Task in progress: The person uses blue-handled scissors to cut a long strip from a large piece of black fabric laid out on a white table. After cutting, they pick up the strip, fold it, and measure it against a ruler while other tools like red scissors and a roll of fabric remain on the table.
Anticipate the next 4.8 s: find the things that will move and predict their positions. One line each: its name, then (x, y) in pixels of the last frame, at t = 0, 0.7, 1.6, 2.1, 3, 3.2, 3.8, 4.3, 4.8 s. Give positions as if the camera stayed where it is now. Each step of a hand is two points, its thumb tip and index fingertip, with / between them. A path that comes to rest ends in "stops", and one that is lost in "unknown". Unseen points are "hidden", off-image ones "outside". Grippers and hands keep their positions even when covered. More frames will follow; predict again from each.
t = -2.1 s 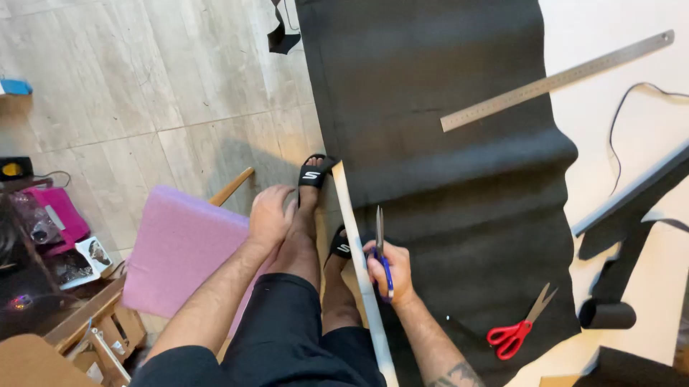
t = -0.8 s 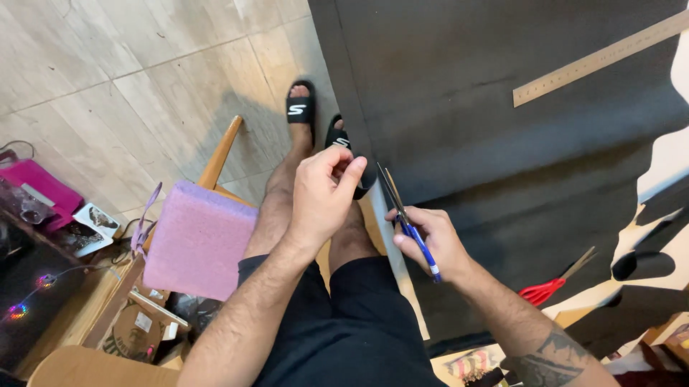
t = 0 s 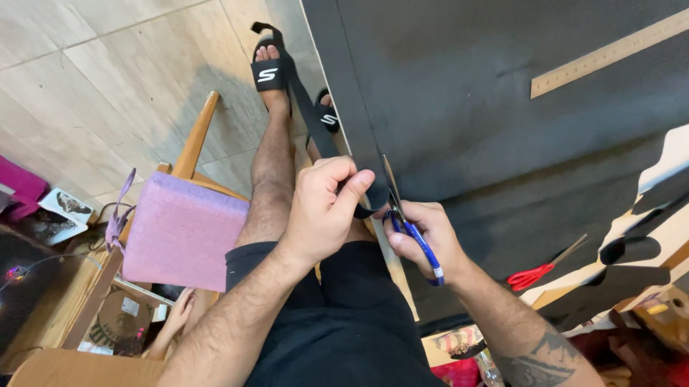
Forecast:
blue-handled scissors: (403, 218) (404, 214) (402, 214) (400, 211) (396, 199) (399, 202) (398, 201) stops
long black fabric strip: (372, 196) (377, 200) (374, 205) (373, 202) (368, 188) (371, 187) (373, 187) (373, 187) (362, 166)
left hand: (370, 169)/(354, 198) (374, 169)/(356, 198) (373, 169)/(355, 198) (371, 168)/(355, 196) (355, 138)/(347, 175) (358, 140)/(345, 176) (359, 141)/(342, 178) (359, 143)/(343, 180) (345, 119)/(336, 158)
right hand: (386, 237)/(380, 228) (385, 225)/(393, 233) (383, 215)/(388, 230) (384, 213)/(381, 225) (377, 212)/(388, 231) (382, 218)/(390, 233) (380, 206)/(393, 232) stops

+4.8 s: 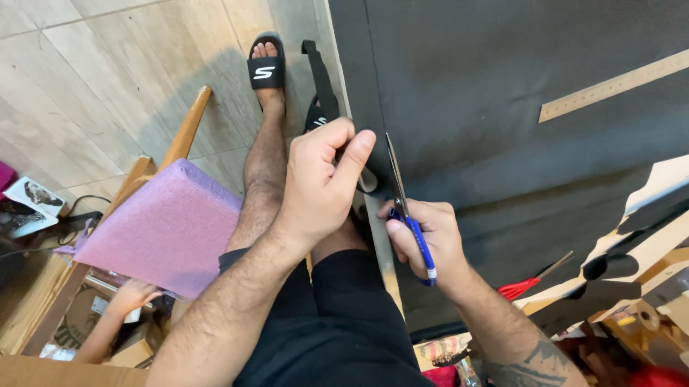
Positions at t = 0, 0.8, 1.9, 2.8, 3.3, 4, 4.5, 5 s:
blue-handled scissors: (404, 213) (405, 203) (405, 189) (400, 185) (400, 176) (399, 163) (396, 162) (394, 141)
long black fabric strip: (375, 177) (373, 183) (374, 166) (371, 163) (364, 140) (367, 134) (364, 128) (364, 123)
left hand: (365, 131)/(351, 169) (366, 136)/(352, 174) (365, 120)/(356, 160) (365, 124)/(354, 163) (352, 82)/(336, 133) (356, 79)/(337, 131) (348, 83)/(348, 127) (350, 85)/(350, 127)
right hand: (386, 221)/(383, 230) (385, 206)/(392, 231) (386, 207)/(380, 214) (383, 189)/(375, 205) (378, 192)/(370, 193) (380, 170)/(374, 182) (375, 171)/(370, 185) (372, 152)/(382, 188)

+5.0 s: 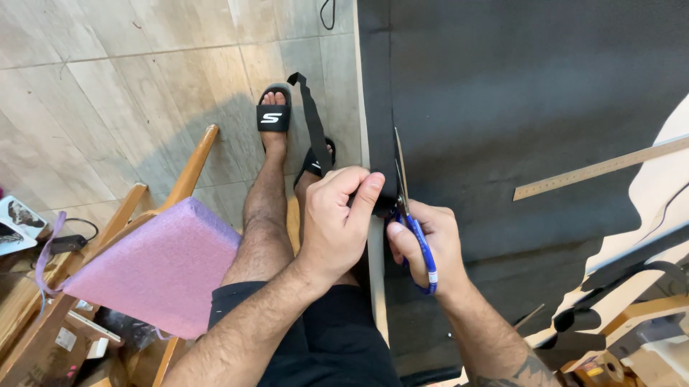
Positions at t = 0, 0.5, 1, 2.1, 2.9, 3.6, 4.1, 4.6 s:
blue-handled scissors: (405, 213) (404, 212) (403, 212) (402, 194) (404, 181) (405, 168) (407, 159) (407, 150)
long black fabric strip: (384, 201) (383, 198) (379, 168) (379, 163) (377, 161) (379, 158) (372, 159) (372, 162)
left hand: (377, 173)/(372, 202) (374, 173)/(368, 202) (371, 131)/(369, 162) (370, 136)/(368, 165) (369, 135)/(367, 163) (372, 136)/(364, 169) (372, 141)/(364, 171) (371, 143)/(363, 174)
right hand: (388, 222)/(392, 249) (385, 214)/(394, 250) (384, 222)/(378, 228) (385, 200)/(375, 215) (384, 184)/(392, 229) (389, 168)/(401, 213) (389, 158)/(397, 204) (385, 149)/(396, 198)

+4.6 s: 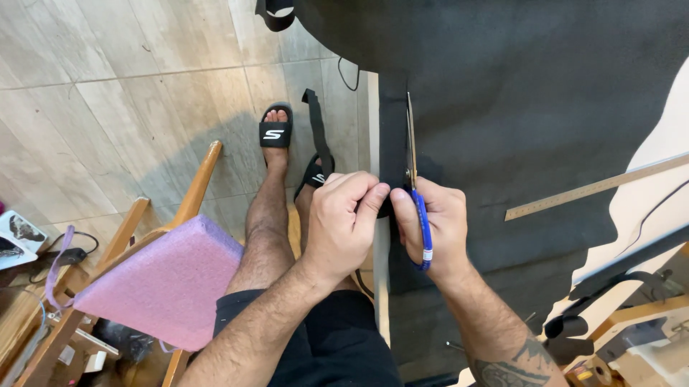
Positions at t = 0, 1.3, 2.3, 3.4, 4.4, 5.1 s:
blue-handled scissors: (415, 186) (414, 167) (417, 161) (408, 279) (278, 132) (265, 115)
long black fabric strip: (388, 201) (380, 189) (380, 186) (398, 99) stops
large black fabric sheet: (504, 174) (504, 174) (504, 174) (497, 147) (425, 123) (384, 116)
left hand: (385, 182)/(377, 207) (380, 182)/(371, 205) (382, 183)/(372, 204) outside (231, 55)/(311, 44) (240, 79)/(316, 46)
right hand: (396, 185)/(405, 227) (395, 168)/(402, 216) (395, 163)/(402, 212) (399, 283)/(384, 274) (277, 124)/(238, 108) (274, 100)/(219, 96)

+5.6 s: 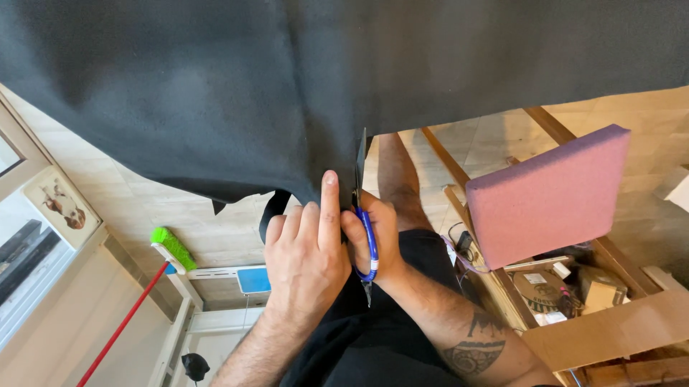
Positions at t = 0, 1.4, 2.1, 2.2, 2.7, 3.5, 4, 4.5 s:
blue-handled scissors: (361, 210) (362, 208) (354, 200) (352, 199) (349, 197) (348, 196) (347, 187) (357, 229)
long black fabric strip: (369, 143) hidden (365, 143) (364, 143) (365, 140) (364, 137) (361, 128) (373, 159)
large black fabric sheet: (409, 59) (380, 53) stops
left hand: (340, 216)/(326, 174) (349, 221)/(349, 220) (386, 143)/(384, 139) (390, 131)/(386, 156) (380, 138)/(380, 132) (378, 142)/(379, 137) (387, 143)/(380, 132) (370, 169)/(370, 165)
right hand: (345, 215)/(349, 224) (342, 211)/(352, 243) (335, 203)/(341, 223) (335, 204)/(340, 223) (332, 200)/(338, 222) (328, 200)/(324, 209) (329, 188)/(319, 193) (341, 239)/(348, 248)

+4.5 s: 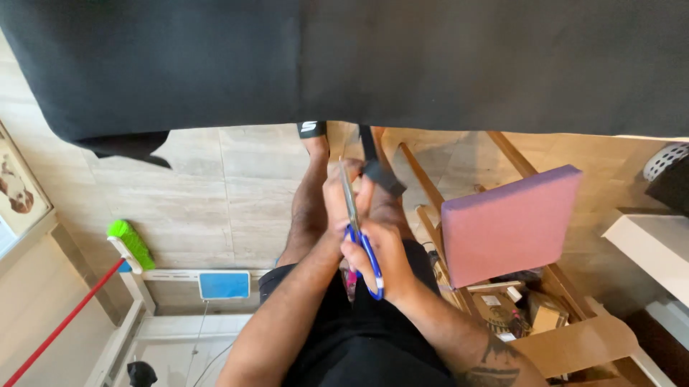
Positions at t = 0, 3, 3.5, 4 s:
blue-handled scissors: (355, 231) outside stops
long black fabric strip: (376, 169) outside hidden hidden

